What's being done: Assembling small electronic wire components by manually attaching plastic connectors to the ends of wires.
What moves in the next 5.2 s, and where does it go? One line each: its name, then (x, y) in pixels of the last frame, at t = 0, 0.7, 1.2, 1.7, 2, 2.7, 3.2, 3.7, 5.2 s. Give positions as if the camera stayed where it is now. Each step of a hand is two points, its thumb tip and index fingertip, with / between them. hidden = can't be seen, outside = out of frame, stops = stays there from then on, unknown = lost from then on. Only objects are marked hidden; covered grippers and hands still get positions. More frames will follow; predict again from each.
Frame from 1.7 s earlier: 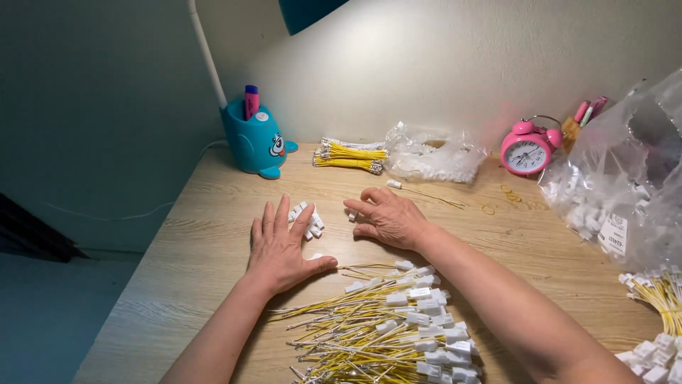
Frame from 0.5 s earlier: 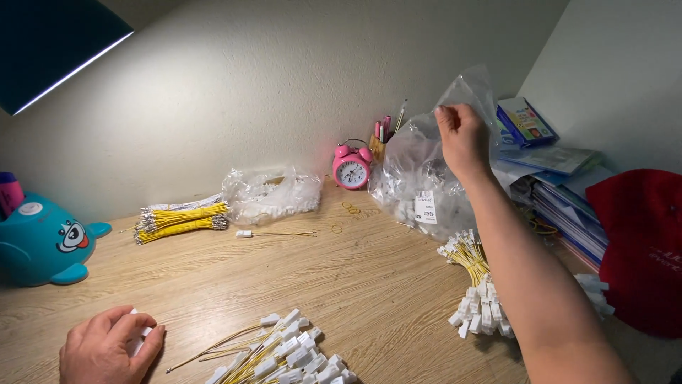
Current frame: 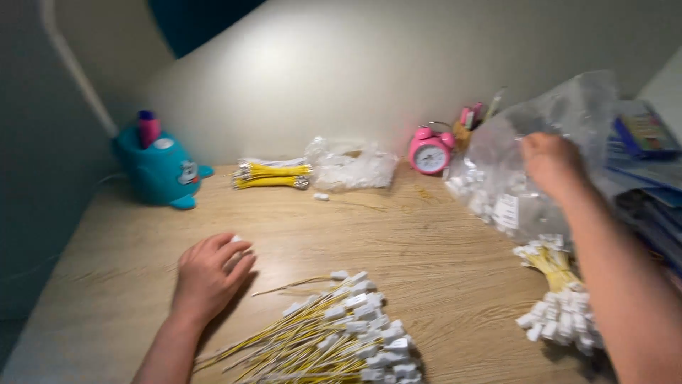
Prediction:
large clear bag of white connectors: (527, 165) (423, 199) (423, 199) (423, 199) (423, 199) (423, 199) (539, 159) (527, 176) (528, 168)
handful of large white connectors: (235, 243) hidden hidden hidden (284, 202) (504, 116) (580, 115) (552, 142) hidden
left hand: (250, 258)/(249, 248) (132, 242)/(150, 227) (155, 238)/(163, 227) (173, 236)/(175, 224) (174, 237)/(175, 226) (175, 236)/(175, 229) (168, 235)/(171, 231) (177, 239)/(175, 231) (189, 235)/(187, 224)
right hand: (527, 141)/(530, 158) (193, 322)/(166, 275) (219, 270)/(221, 260) (224, 248)/(230, 237) (276, 179)/(280, 181) (504, 92)/(512, 107) (591, 99)/(587, 106) (549, 150)/(551, 146) (305, 217)/(308, 212)

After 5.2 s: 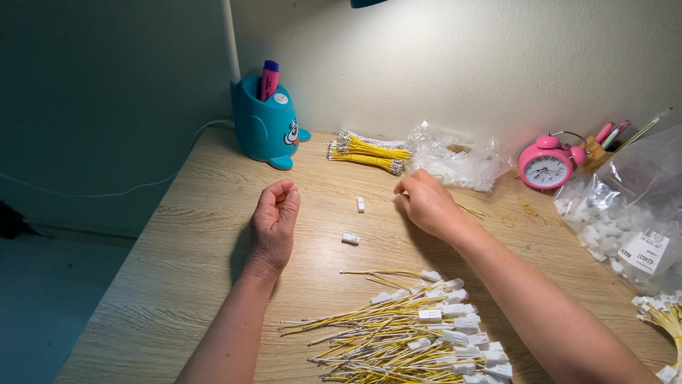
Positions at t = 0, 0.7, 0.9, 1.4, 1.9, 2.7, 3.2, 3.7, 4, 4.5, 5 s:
large clear bag of white connectors: (629, 208) (629, 208) (629, 208) (629, 208) (647, 207) outside stops
loose pile of yellow and white wires with connectors: (405, 333) (405, 333) (405, 333) (405, 333) (405, 333) (405, 333) (407, 356) (393, 336) (415, 352) (413, 371) (416, 360)
tied bundle of finished wires: (666, 325) (666, 325) (666, 325) (666, 325) (666, 325) (666, 325) (666, 325) outside outside stops
left hand: (294, 194)/(291, 182) (295, 194)/(291, 182) (294, 193)/(290, 181) (285, 195)/(280, 188) (277, 197)/(272, 188) (307, 214)/(303, 194) outside/(420, 299) outside/(418, 297) outside/(433, 303) outside outside/(398, 329)
right hand: (397, 202)/(400, 197) (344, 242)/(341, 234) (344, 243)/(341, 237) (600, 125)/(601, 118) outside outside outside outside/(654, 382) outside (444, 322)/(436, 314) (397, 306)/(395, 300)

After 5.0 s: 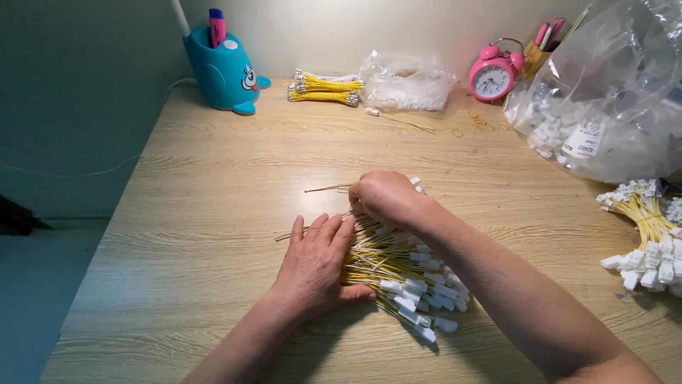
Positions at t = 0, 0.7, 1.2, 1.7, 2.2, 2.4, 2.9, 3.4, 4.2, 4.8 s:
loose pile of yellow and white wires with connectors: (386, 261) (392, 254) (382, 256) (378, 250) stops
small clear bag of tiny white connectors: (408, 84) (408, 84) (408, 84) (408, 84) (408, 84) (408, 84) (401, 81) (412, 99) (413, 112) (406, 112)
left hand: (371, 297)/(350, 219) (379, 297)/(355, 223) (433, 332)/(444, 262) (441, 321)/(439, 259) (497, 316)/(504, 303) (472, 290)/(488, 283) (374, 106)/(394, 87) (391, 122)/(386, 123) (387, 146)/(393, 141) (387, 145)/(394, 142)
right hand: (355, 210)/(355, 206) (410, 186)/(407, 176) (377, 190)/(372, 188) (393, 191)/(387, 191) (440, 158)/(431, 155) (446, 124)/(438, 118) (407, 109)/(404, 92) (413, 149)/(421, 149) (366, 102)/(387, 96) (396, 76)/(399, 82)

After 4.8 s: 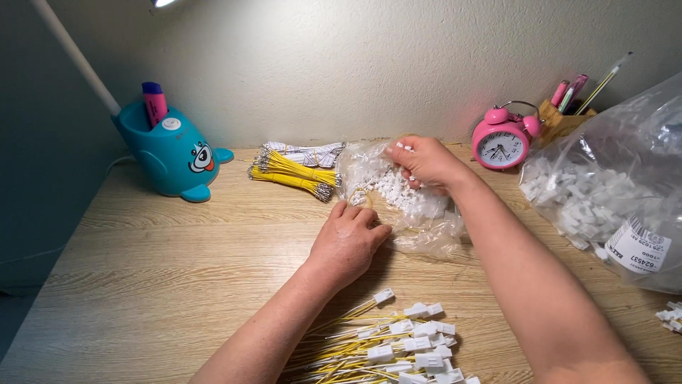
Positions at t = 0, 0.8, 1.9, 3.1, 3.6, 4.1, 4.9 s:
loose pile of yellow and white wires with connectors: (382, 347) (382, 347) (382, 347) (389, 372) outside (379, 375) (390, 381)
small clear bag of tiny white connectors: (400, 194) (405, 201) (405, 201) (405, 201) (405, 201) (410, 174) (414, 158)
handful of tiny white connectors: (405, 149) (240, 270) (235, 289) (246, 283) stops
yellow and white wire pair with connector: (389, 209) (389, 209) (389, 209) (389, 209) (389, 209) (389, 209) (366, 221)
left hand: (378, 236)/(386, 232) (183, 277)/(197, 251) (183, 281)/(215, 247) outside/(360, 344) outside/(358, 375) outside/(359, 371) outside/(358, 381)
right hand: (385, 151)/(390, 155) (223, 278)/(229, 269) (242, 243)/(241, 238) (394, 337)/(388, 328) (401, 281)/(397, 279) (418, 193)/(421, 179) (363, 220)/(367, 219)

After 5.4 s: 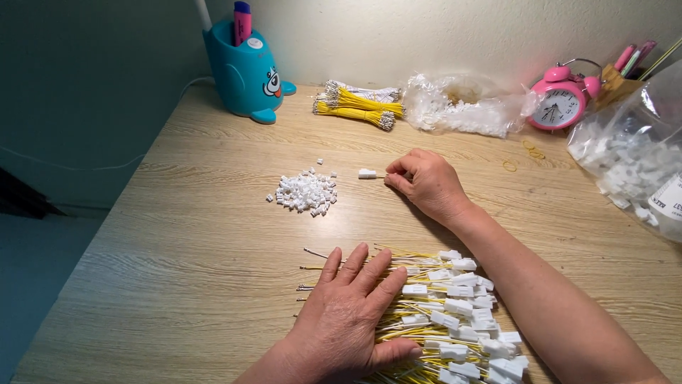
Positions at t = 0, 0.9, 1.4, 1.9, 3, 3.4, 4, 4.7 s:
loose pile of yellow and white wires with connectors: (418, 315) (422, 315) (421, 327) (424, 349) (421, 335) (423, 335) (410, 322) (410, 322)
yellow and white wire pair with connector: hidden hidden hidden (406, 257) (445, 204) (457, 184) (391, 207) (398, 210)
left hand: (419, 353)/(404, 274) (421, 351)/(407, 273) (418, 350)/(404, 272) (420, 349)/(406, 273) (433, 321)/(416, 247) (445, 329)/(439, 272) (375, 200)/(388, 198) (354, 196)/(373, 197)
right hand: (387, 180)/(390, 174) (408, 173)/(405, 175) (404, 192)/(402, 189) (408, 257)/(413, 261) (441, 184)/(440, 190) (453, 161)/(455, 167) (385, 235)/(400, 228) (437, 202)/(435, 205)

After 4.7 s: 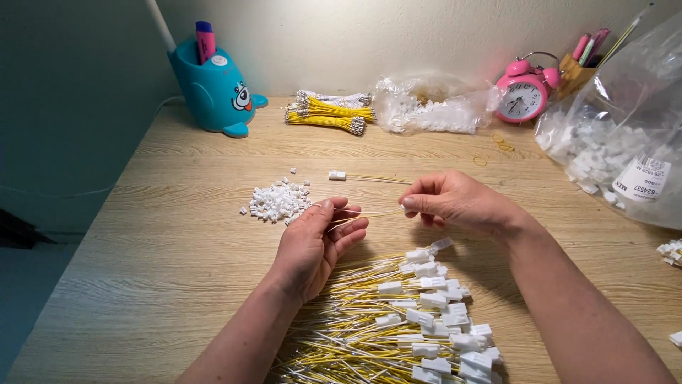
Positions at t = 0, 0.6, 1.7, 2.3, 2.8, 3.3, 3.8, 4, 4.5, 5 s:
yellow and white wire pair with connector: (369, 179) (353, 170) (386, 172) stops
right hand: (403, 202)/(403, 206) (338, 171)/(337, 166) (411, 167)/(428, 175) (449, 152)/(446, 163) (387, 195)/(375, 191) (385, 203)/(390, 218) (395, 218)/(387, 219) (397, 222)/(391, 221) (401, 208)/(398, 200) (402, 204)/(401, 193)

